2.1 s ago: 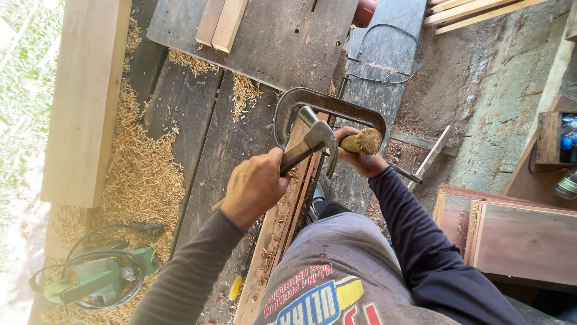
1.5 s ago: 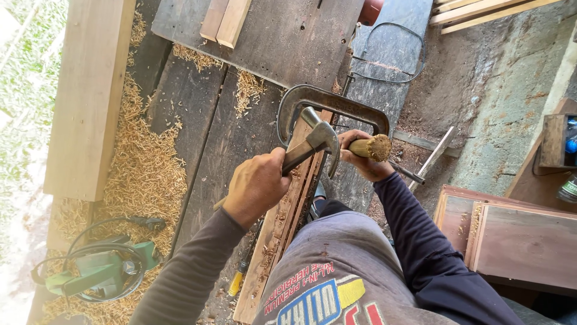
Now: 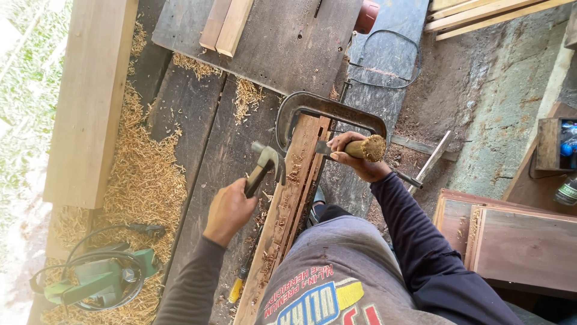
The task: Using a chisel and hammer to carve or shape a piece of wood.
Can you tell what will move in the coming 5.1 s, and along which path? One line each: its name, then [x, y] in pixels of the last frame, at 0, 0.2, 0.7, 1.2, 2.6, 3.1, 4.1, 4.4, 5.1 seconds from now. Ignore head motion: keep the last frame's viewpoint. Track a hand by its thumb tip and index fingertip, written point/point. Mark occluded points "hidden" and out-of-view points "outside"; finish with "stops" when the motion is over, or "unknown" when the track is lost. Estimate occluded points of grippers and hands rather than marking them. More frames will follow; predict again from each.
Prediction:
claw hammer: [258, 175] [255, 184] [258, 194] [258, 198] [259, 201] stops
wooden-handled chisel: [354, 149] [354, 148] [355, 147] [360, 147] [359, 148] [359, 147] [361, 146] [360, 146] [345, 140]
left hand: [253, 196]/[247, 193] [253, 207]/[245, 201] [255, 218]/[250, 213] [255, 221]/[249, 217] [255, 224]/[252, 218] stops

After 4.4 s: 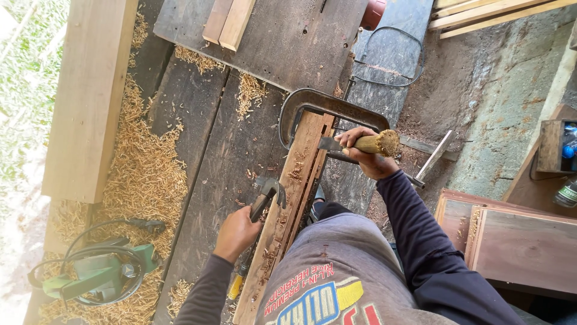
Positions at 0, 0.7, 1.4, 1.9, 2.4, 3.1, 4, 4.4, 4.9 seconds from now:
claw hammer: [261, 201] [264, 199] [306, 130] [312, 136] [316, 140] [318, 142] [310, 134] [310, 135] [285, 148]
wooden-handled chisel: [363, 144] [348, 138] [323, 127] [332, 134] [337, 139] [334, 120] [334, 132] [337, 133] [350, 147]
left hand: [257, 222]/[253, 218] [260, 219]/[255, 215] [292, 149]/[283, 147] [299, 150]/[290, 146] [300, 148]/[294, 148] [302, 151]/[299, 146] [296, 146]/[289, 143] [301, 149]/[291, 143] [276, 167]/[265, 162]
right hand: [345, 152]/[352, 146] [331, 149]/[335, 142] [310, 136]/[311, 119] [310, 141]/[314, 139] [311, 142]/[319, 142] [317, 143]/[319, 131] [309, 141]/[311, 138] [312, 142]/[312, 140] [330, 154]/[330, 146]

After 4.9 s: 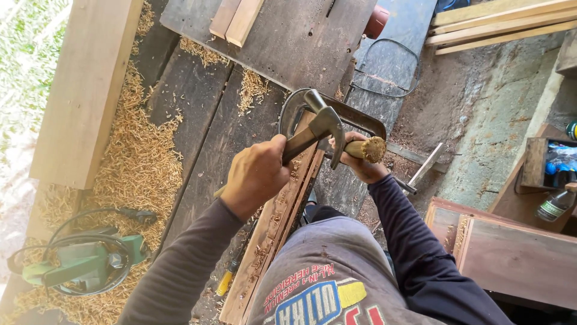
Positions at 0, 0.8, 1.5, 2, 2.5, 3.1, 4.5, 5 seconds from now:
claw hammer: [299, 143] [317, 145] [338, 145] [335, 141] [336, 133] [312, 143] [324, 146] [311, 156]
wooden-handled chisel: [357, 149] [363, 144] [355, 150] [352, 145] [349, 139] [363, 141] hidden [360, 144]
left hand: [288, 160]/[279, 155] [305, 159]/[296, 153] [319, 150]/[318, 143] [322, 152]/[316, 143] [321, 140]/[315, 136] [298, 155]/[291, 151] [304, 154]/[303, 155] [295, 171]/[290, 165]
right hand: [337, 155]/[338, 147] [335, 151]/[334, 148] [330, 154]/[328, 143] [323, 146]/[325, 138] [322, 143]/[324, 140] [342, 147]/[344, 140] [321, 144]/[325, 145] [332, 157]/[331, 138]

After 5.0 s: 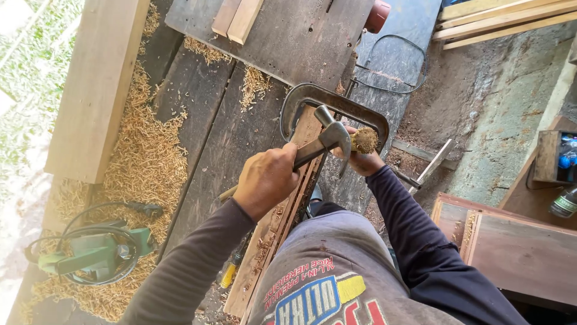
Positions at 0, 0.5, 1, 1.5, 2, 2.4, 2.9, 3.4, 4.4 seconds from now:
wooden-handled chisel: [360, 140] [357, 141] [357, 142] [342, 146] [343, 145] [363, 141] [360, 145] [359, 146] [350, 155]
left hand: [293, 166]/[288, 160] [289, 165]/[284, 157] [289, 166]/[284, 159] [298, 160]/[291, 155] [300, 156]/[296, 152] [297, 161]/[291, 154] [289, 167]/[285, 158] [296, 166]/[289, 160] [298, 168]/[293, 158]
right hand: [332, 153]/[331, 134] [331, 147]/[329, 142] [329, 148]/[329, 141] [321, 150]/[323, 145] [319, 150]/[325, 147] [335, 151]/[336, 145] [333, 153]/[334, 144] [332, 155]/[331, 148] [330, 161]/[329, 152]

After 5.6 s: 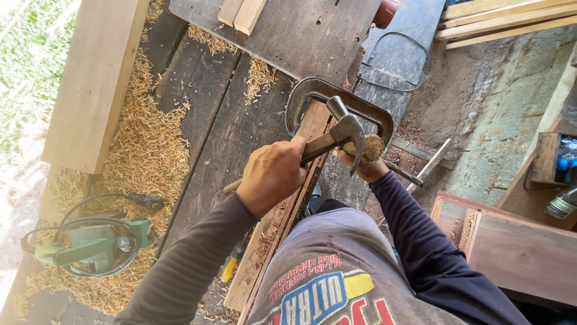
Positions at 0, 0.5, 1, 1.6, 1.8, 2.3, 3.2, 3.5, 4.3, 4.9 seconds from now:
claw hammer: [318, 146] [335, 145] [337, 142] [335, 142] [340, 140] [331, 140] [328, 136] [312, 141] [271, 174] [269, 202]
wooden-handled chisel: [364, 148] [356, 152] [355, 149] [357, 146] [357, 146] [351, 144] [347, 139] [363, 142] [357, 152] [345, 154]
left hand: [302, 162]/[296, 153] [314, 155]/[310, 150] [321, 153]/[313, 146] [314, 147]/[311, 145] [323, 146]/[315, 143] [312, 147]/[309, 144] [313, 144]/[309, 143] [300, 156]/[293, 150] [266, 198]/[259, 195] [265, 227]/[259, 221]
right hand: [340, 155]/[339, 148] [330, 156]/[328, 143] [329, 154]/[326, 143] [329, 151]/[328, 141] [328, 149]/[326, 142] [326, 150]/[325, 142] [327, 143]/[330, 141] [346, 146]/[341, 141] [340, 158]/[342, 153] [329, 161]/[332, 155]

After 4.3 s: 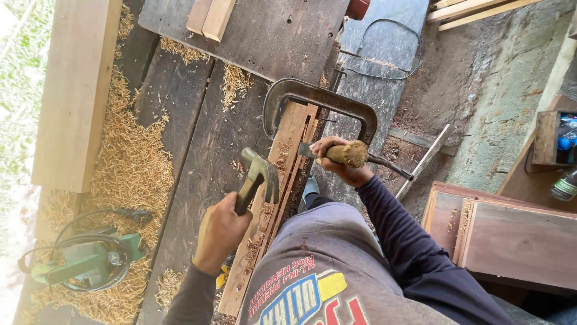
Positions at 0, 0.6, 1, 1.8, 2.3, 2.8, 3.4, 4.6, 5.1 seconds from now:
claw hammer: [250, 185] [251, 212] [255, 216] [247, 222] [243, 244] [259, 247] [282, 244] [297, 241] [295, 237]
wooden-handled chisel: [335, 153] [324, 156] [323, 155] [308, 127] [331, 81] [337, 74] [308, 122] [326, 182] [309, 194]
left hand: [247, 210]/[240, 207] [250, 238]/[244, 232] [256, 239]/[249, 232] [250, 247]/[242, 241] [256, 263]/[249, 259] [273, 267]/[265, 262] [298, 261]/[291, 264] [315, 255]/[306, 258] [314, 250]/[306, 255]
right hand: [319, 161]/[321, 156] [309, 165]/[311, 159] [307, 165]/[309, 160] [296, 142]/[297, 137] [308, 94]/[314, 91] [320, 90]/[323, 77] [306, 137]/[299, 127] [331, 193]/[316, 186] [312, 200]/[298, 195]

